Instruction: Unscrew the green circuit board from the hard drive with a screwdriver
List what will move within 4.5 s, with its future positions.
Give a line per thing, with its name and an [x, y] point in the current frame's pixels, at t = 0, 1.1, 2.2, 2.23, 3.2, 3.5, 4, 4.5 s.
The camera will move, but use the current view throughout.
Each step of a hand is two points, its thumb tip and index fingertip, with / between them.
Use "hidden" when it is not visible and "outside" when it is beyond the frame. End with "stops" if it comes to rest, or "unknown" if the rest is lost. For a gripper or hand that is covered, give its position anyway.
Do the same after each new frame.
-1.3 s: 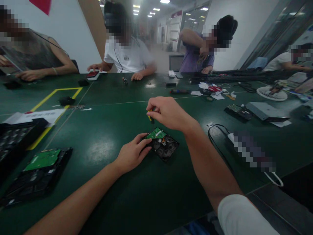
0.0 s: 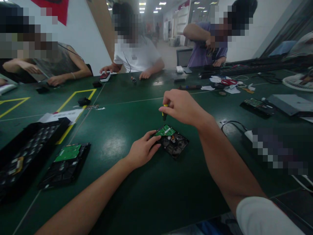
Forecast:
right hand: [162, 109]/[165, 106] [162, 105]/[163, 106] [163, 116]/[159, 113] [164, 116]/[159, 113] [163, 116]/[159, 112] [162, 116]/[161, 110] [163, 116]/[159, 112] [163, 116]/[159, 112]

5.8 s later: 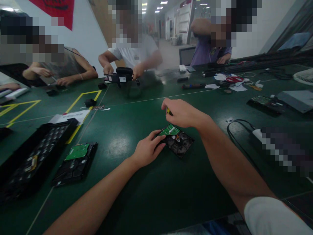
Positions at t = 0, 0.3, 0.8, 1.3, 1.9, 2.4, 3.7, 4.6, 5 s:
right hand: [168, 114]/[164, 109] [168, 115]/[164, 109] [169, 115]/[164, 111] [167, 116]/[162, 112] [169, 115]/[163, 112] [168, 115]/[163, 111] [165, 110]/[159, 108] [164, 106]/[165, 106] [165, 104]/[166, 106]

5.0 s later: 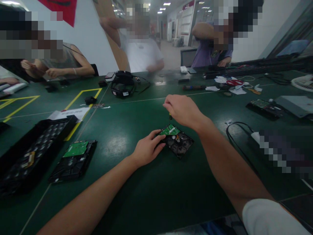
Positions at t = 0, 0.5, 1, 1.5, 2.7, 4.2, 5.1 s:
right hand: [166, 104]/[167, 106] [168, 113]/[168, 107] [170, 113]/[166, 110] [169, 113]/[164, 108] stops

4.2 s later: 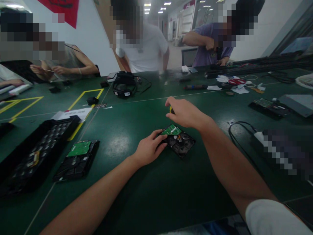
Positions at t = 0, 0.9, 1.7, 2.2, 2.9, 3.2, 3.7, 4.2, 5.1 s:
right hand: [169, 114]/[167, 106] [168, 113]/[166, 105] [168, 102]/[162, 106] [165, 106]/[165, 106] [166, 102]/[161, 103] [166, 103]/[166, 101] [168, 109]/[164, 101] [168, 107]/[166, 102] [168, 105]/[167, 101]

